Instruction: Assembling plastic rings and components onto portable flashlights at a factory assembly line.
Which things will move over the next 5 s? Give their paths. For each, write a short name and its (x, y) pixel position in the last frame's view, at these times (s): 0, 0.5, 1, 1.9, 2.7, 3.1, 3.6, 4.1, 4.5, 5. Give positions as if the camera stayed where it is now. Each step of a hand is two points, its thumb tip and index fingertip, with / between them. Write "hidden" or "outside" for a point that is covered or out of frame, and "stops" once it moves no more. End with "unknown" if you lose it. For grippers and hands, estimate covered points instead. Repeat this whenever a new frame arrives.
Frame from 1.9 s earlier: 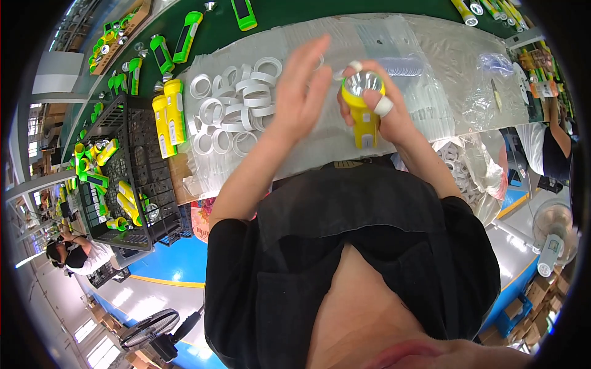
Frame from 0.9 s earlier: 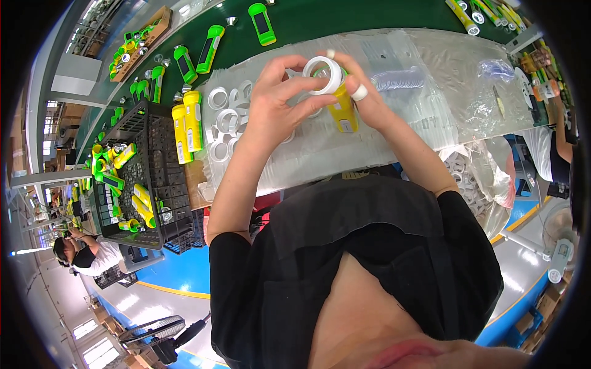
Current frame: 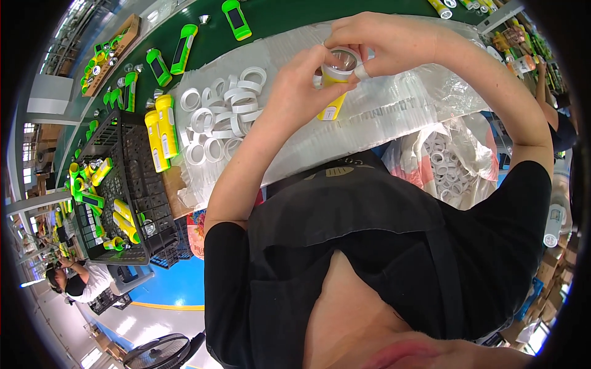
green and yellow flashlight: (334, 93) (335, 95) (335, 97) (333, 97) (334, 97) (333, 99) (329, 87) (324, 91) (316, 35) outside
green and yellow flashlight: (236, 19) (236, 19) (236, 19) (236, 19) (236, 19) (236, 19) (236, 19) (236, 19) (236, 19) (268, 1)
white plastic ring: (340, 62) (343, 58) (345, 63) (339, 62) (339, 58) (339, 58) (329, 58) (301, 45) (291, 5) outside
left hand: (350, 84)/(333, 63) (352, 79)/(337, 60) (355, 84)/(339, 63) (351, 84)/(333, 63) (346, 79)/(330, 61) (351, 81)/(334, 60) (340, 81)/(322, 56) (288, 33)/(293, 19) outside (289, 21)/(275, 10)
right hand: (363, 65)/(339, 52) (343, 56)/(353, 31) (344, 73)/(356, 43) (345, 75)/(342, 52) (330, 75)/(352, 49) (340, 66)/(359, 44) (316, 109)/(326, 79) (335, 119)/(312, 124) (310, 27)/(301, 47) outside

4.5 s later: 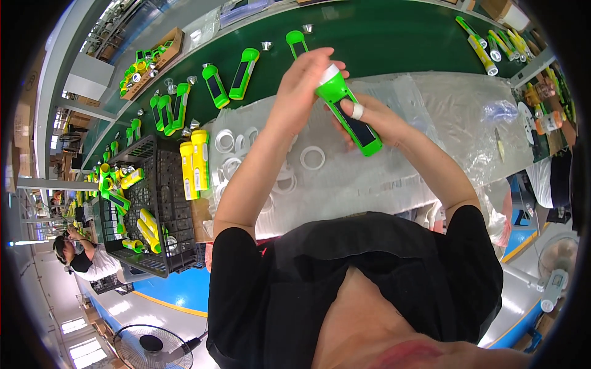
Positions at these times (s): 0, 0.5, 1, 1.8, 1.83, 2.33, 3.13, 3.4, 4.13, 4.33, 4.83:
green and yellow flashlight: (348, 112) (385, 35) (433, 39) stops
green and yellow flashlight: (297, 44) (307, 56) (362, 122) (356, 213) (358, 213) (379, 199) (357, 205) (362, 171) (353, 167) (357, 171) (366, 175)
white plastic ring: (327, 75) (387, 46) (439, 52) stops
white plastic ring: (312, 158) (312, 158) (312, 158) (312, 158) (312, 158) (312, 158) (312, 158) (316, 156) (340, 145) (348, 149) (375, 156)
left hand: (321, 51)/(333, 49) (327, 69)/(316, 54) (364, 148)/(370, 119) (362, 204)/(371, 170) (361, 193)/(367, 159) (353, 153)/(348, 127) (341, 180)/(349, 157) (319, 160)/(322, 133) (346, 169)/(345, 146) (352, 173)/(352, 145) (382, 171)/(378, 146)
right hand: (343, 99)/(334, 113) (395, 41)/(379, 26) (364, 83)/(353, 86) (347, 184)/(337, 173) (353, 179)/(343, 167) (387, 166)/(371, 154) (349, 180)/(339, 162) (363, 156)/(352, 132) (343, 156)/(336, 131) (357, 153)/(359, 121) (396, 158)/(386, 145)

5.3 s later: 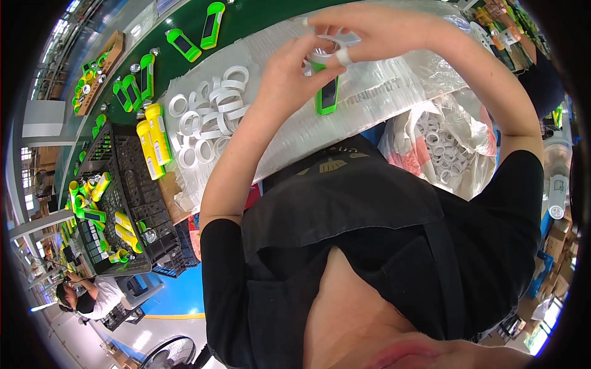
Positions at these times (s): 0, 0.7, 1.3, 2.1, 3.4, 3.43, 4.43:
green and yellow flashlight: (326, 87) (312, 24) outside hidden hidden hidden hidden
green and yellow flashlight: (211, 26) (211, 26) (227, 13) (317, 113) (329, 110) (327, 111) (313, 65)
white plastic ring: (325, 50) (326, 3) hidden hidden hidden hidden hidden
left hand: (339, 68)/(328, 44) (317, 49)/(306, 18) (237, 22)/(218, 8) (282, 51)/(306, 52) (303, 89)/(314, 71) (303, 90)/(315, 73) (273, 80)/(266, 73)
right hand: (332, 59)/(347, 42) (321, 4)/outside outside (309, 102)/(289, 94) (309, 89)/(299, 86) (307, 90)/(297, 87) (307, 48)/(296, 37)

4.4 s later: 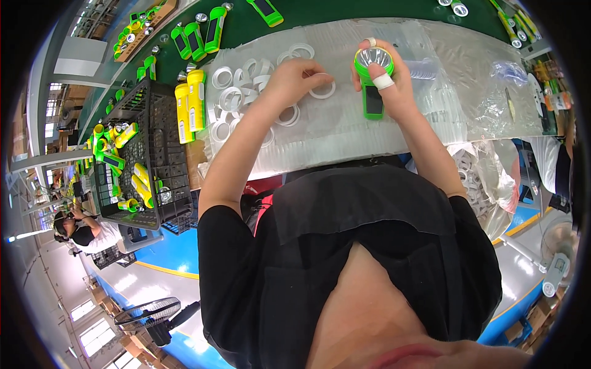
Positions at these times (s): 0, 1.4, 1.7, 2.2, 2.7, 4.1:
green and yellow flashlight: (373, 85) (387, 97) (389, 96) (388, 101) (390, 101) outside
green and yellow flashlight: (265, 10) (265, 10) (265, 10) (265, 10) (265, 10) outside
white plastic ring: (321, 87) (397, 63) (401, 64) (403, 66) (403, 62) outside
left hand: (327, 79)/(322, 69) (404, 92)/(394, 65) (406, 88)/(397, 64) (406, 90)/(399, 66) (407, 87)/(401, 64) (324, 14)/outside
right hand: (371, 62)/(361, 46) (415, 80)/(399, 53) (419, 77)/(406, 55) (408, 81)/(421, 62) (395, 72)/(424, 56) outside

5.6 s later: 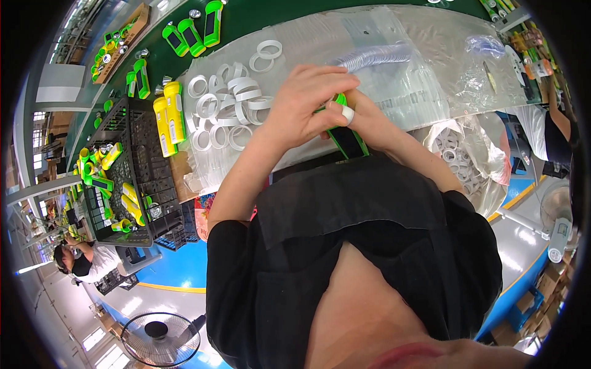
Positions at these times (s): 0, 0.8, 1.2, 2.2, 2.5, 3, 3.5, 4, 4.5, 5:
green and yellow flashlight: (345, 132) (366, 115) (346, 119) (339, 78) (345, 75) (356, 82) stops
white plastic ring: (269, 49) (269, 49) (269, 49) (321, 41) (331, 45) (362, 52) (368, 48) (371, 46) (369, 48) (363, 43)
left hand: (349, 113)/(352, 80) (343, 83)/(349, 63) (326, 91)/(343, 76) (327, 64)/(323, 43) (337, 74)/(336, 47) (372, 78)/(360, 54) (374, 71)/(365, 47) (378, 72)/(372, 50) (378, 70)/(368, 49) (375, 68)/(363, 45)
right hand: (325, 100)/(313, 91) (355, 84)/(339, 78) (328, 91)/(316, 89) (325, 56)/(314, 37) (342, 52)/(332, 19) (382, 65)/(367, 44) (360, 55)/(388, 41) (367, 52)/(388, 35) (368, 58)/(383, 39) (353, 48)/(382, 34)

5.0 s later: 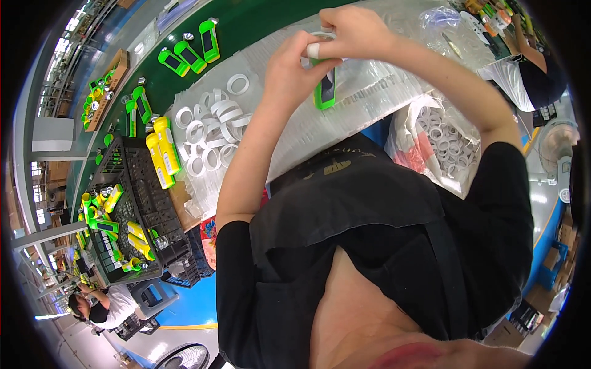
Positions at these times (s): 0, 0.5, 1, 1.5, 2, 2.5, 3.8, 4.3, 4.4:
green and yellow flashlight: (325, 82) (311, 91) outside outside stops
green and yellow flashlight: (209, 41) (209, 41) (213, 29) (278, 33) (317, 111) (322, 113) (337, 105) (314, 84) (310, 84)
white plastic ring: (322, 43) (304, 76) outside outside stops
left hand: (338, 62)/(322, 44) (347, 103)/(327, 78) (242, 33)/(221, 15) (282, 45)/(259, 19) (281, 52)/(299, 53) (303, 87)/(314, 72) (313, 87)/(323, 67) (277, 61)/(272, 42) (256, 69)/(246, 51)
right hand: (314, 49)/(337, 32) (318, 144)/(301, 121) outside (275, 3)/(274, 17) (309, 89)/(291, 102) (306, 80)/(293, 82) (317, 88)/(308, 85) (306, 67)/(291, 60) (300, 71)/(289, 60)

